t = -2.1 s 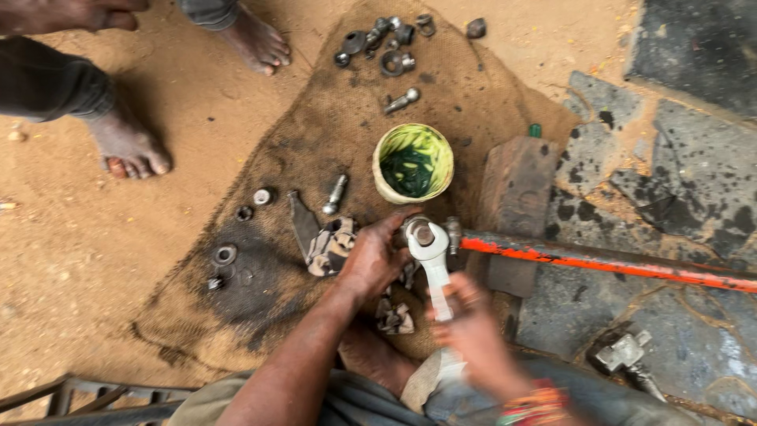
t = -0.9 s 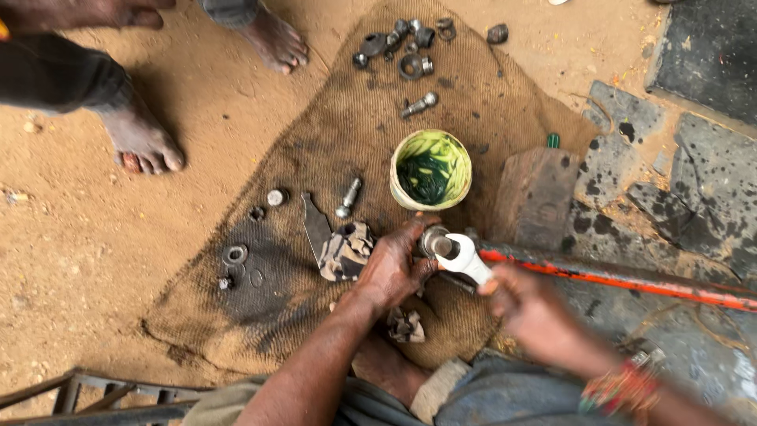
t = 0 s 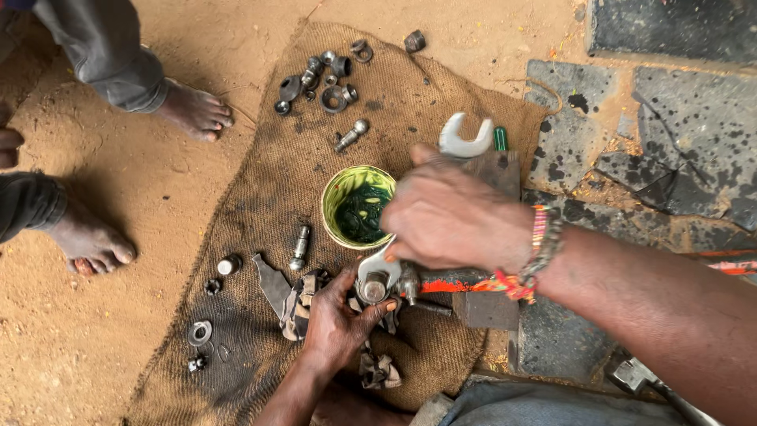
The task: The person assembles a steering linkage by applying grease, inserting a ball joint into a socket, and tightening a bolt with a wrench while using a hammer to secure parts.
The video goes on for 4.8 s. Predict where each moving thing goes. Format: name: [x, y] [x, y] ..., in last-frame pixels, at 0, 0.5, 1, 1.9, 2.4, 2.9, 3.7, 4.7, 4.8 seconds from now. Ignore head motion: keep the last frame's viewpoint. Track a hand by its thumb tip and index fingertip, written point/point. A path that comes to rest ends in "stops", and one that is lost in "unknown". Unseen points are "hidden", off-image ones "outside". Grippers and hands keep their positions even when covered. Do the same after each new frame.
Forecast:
silver open-ended wrench: [422, 204] [404, 215] [371, 375] [416, 214] [376, 378] [519, 329] [487, 334] [419, 376] [384, 386]
orange steering rod with ball joint: [509, 282] [498, 282] [556, 288] [518, 283] [537, 290] [521, 285] [531, 284] [540, 294] [547, 305]
left hand: [395, 307]/[375, 261] [396, 311]/[378, 265] [387, 310]/[375, 260] [402, 307]/[386, 261] [399, 298]/[382, 256] [398, 313]/[380, 267] [401, 314]/[384, 272] stops
right hand: [395, 259]/[423, 238] [394, 257]/[418, 239] [381, 358]/[368, 361] [390, 267]/[428, 233] [392, 355]/[376, 366] [540, 308]/[510, 326] [460, 307]/[468, 331] [421, 342]/[410, 353] [398, 356]/[381, 368]

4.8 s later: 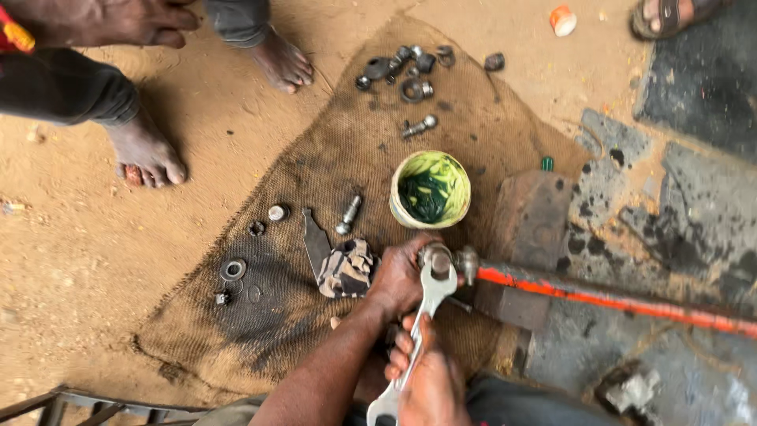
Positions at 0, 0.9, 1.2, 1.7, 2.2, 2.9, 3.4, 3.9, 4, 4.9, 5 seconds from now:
silver open-ended wrench: [410, 347] [491, 195] [496, 220] [436, 361] [501, 202] [470, 202] [439, 194] [487, 215] [496, 209] [411, 361] [400, 367]
orange steering rod with ball joint: [591, 295] [550, 280] [559, 289] [582, 292] [509, 289] [551, 291] [515, 288] [516, 286] [527, 287] [560, 293] [559, 293]
left hand: [452, 275]/[441, 242] [450, 283]/[439, 253] [450, 288]/[437, 254] [447, 288]/[435, 251] [446, 294]/[434, 261] [448, 295]/[435, 265] [443, 294]/[433, 264] [444, 292]/[434, 266] [444, 291]/[434, 262] [437, 295]/[427, 257] [438, 294]/[427, 257]
right hand: [429, 322]/[410, 331] [455, 246]/[485, 222] [458, 252]/[498, 245] [436, 347]/[423, 349] [462, 250]/[490, 235] [463, 261]/[474, 226] [418, 223]/[439, 222] [457, 262]/[488, 240] [458, 253]/[490, 231] [408, 357]/[397, 364] [394, 361]/[384, 372]

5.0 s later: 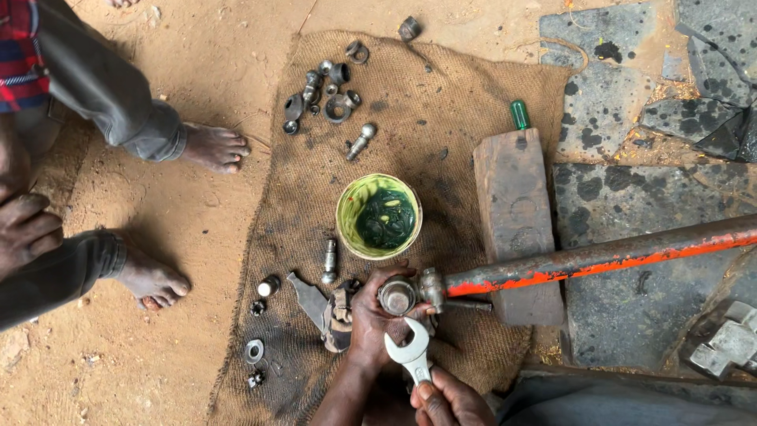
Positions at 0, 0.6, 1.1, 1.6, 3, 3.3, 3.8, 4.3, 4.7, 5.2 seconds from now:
silver open-ended wrench: [426, 393] [556, 283] [505, 365] [469, 351] stops
orange steering rod with ball joint: [574, 263] [593, 260] [598, 254] [577, 302] [639, 249] [622, 266] [630, 278] [652, 272] [645, 272] [637, 248]
left hand: [431, 312]/[410, 273] [429, 294]/[410, 276] [360, 294]/[391, 310] [382, 260]/[395, 273] [400, 263]/[415, 243] [390, 271]/[402, 258] [391, 262]/[405, 255] [408, 259]/[415, 246] [412, 265]/[420, 247] [407, 265]/[420, 251]
right hand: [422, 385]/[417, 399] [507, 269]/[520, 257] [464, 365]/[473, 349] [363, 322]/[366, 322] outside/[210, 381] [412, 300]/[374, 230] [351, 336]/[343, 256] [386, 275]/[381, 238] [350, 280]/[338, 259] [341, 355]/[329, 332]

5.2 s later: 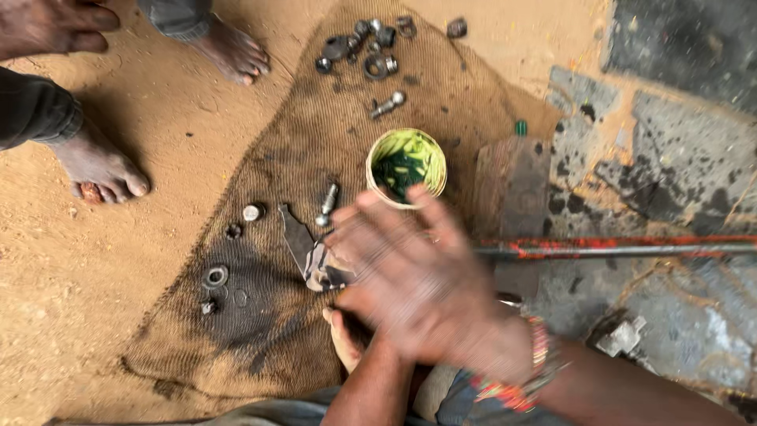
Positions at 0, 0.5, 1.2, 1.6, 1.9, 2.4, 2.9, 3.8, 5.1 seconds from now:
orange steering rod with ball joint: [589, 247] [607, 254] [585, 250] [585, 253] [581, 257] [589, 270] [568, 268] [577, 266] [527, 268]
camouflage rag: [326, 267] [326, 267] [326, 267] [326, 267] [326, 267] [326, 267] [326, 267] [326, 267] [356, 270]
left hand: [406, 236]/[419, 227] [411, 228]/[419, 223] [420, 225]/[423, 217] [417, 227]/[420, 218] [419, 227]/[422, 216] [428, 237]/[434, 217] [435, 287]/[429, 242] [436, 272]/[421, 232] [390, 279]/[395, 287]
right hand: [399, 262]/[390, 243] [513, 308]/[488, 232] [522, 239]/[473, 187] [463, 240]/[437, 190] [461, 234]/[449, 195] [455, 291]/[476, 271] [455, 272]/[459, 248] [454, 303]/[446, 299] [383, 279]/[372, 288]

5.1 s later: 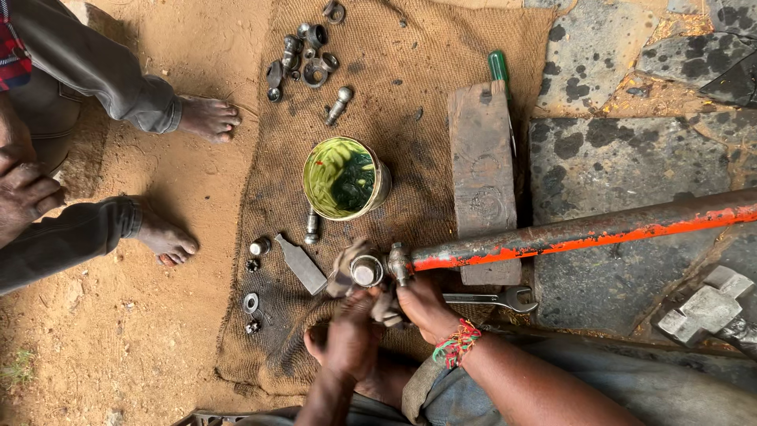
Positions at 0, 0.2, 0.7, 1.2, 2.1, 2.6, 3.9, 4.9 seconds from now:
silver open-ended wrench: [473, 299] [473, 299] [471, 319] [454, 252] [638, 295] outside [414, 240] [443, 325]
orange steering rod with ball joint: [568, 235] [570, 224] [561, 269] [524, 298] outside [551, 256] [513, 284] [547, 277]
camouflage rag: [358, 282] [365, 254] [329, 285] stops
left hand: [378, 292]/[386, 299] [388, 299]/[388, 300] [382, 306]/[355, 258] [409, 307]/[385, 271] [393, 298]/[361, 237] [396, 271]/[370, 237] [413, 318]/[393, 277] [413, 302]/[395, 270]
right hand: [393, 281]/[384, 293] [388, 280]/[378, 289] [481, 314]/[464, 297] [435, 272]/[463, 262] unknown

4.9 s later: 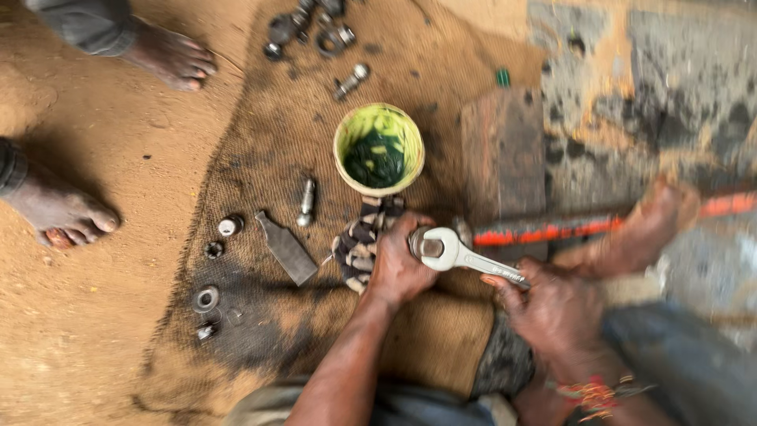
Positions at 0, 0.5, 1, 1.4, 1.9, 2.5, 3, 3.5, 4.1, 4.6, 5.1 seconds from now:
silver open-ended wrench: [494, 269] [488, 284] [476, 295] [548, 265] [465, 299] [463, 313] stops
orange steering rod with ball joint: [585, 222] [581, 230] [609, 227] [580, 223] [549, 222] [565, 207] [553, 216] [558, 220] [553, 215] [552, 219] [545, 216]
left hand: [455, 255]/[433, 229] [446, 252]/[431, 231] [438, 254]/[418, 222] [439, 264]/[398, 217] [432, 265]/[386, 219] [409, 234]/[380, 224] [310, 256]/[330, 224] [298, 239]/[331, 210] [352, 218]/[370, 194] [399, 205]/[410, 196] [391, 208]/[402, 205]
right hand: [493, 287]/[522, 281] [493, 305]/[502, 304] [473, 315]/[480, 313] [527, 291]/[512, 296] [459, 321]/[460, 333] [442, 246]/[453, 204] [437, 256]/[452, 226] [449, 250]/[456, 229] [442, 253]/[447, 231] [447, 253]/[453, 232] [445, 245]/[450, 236]

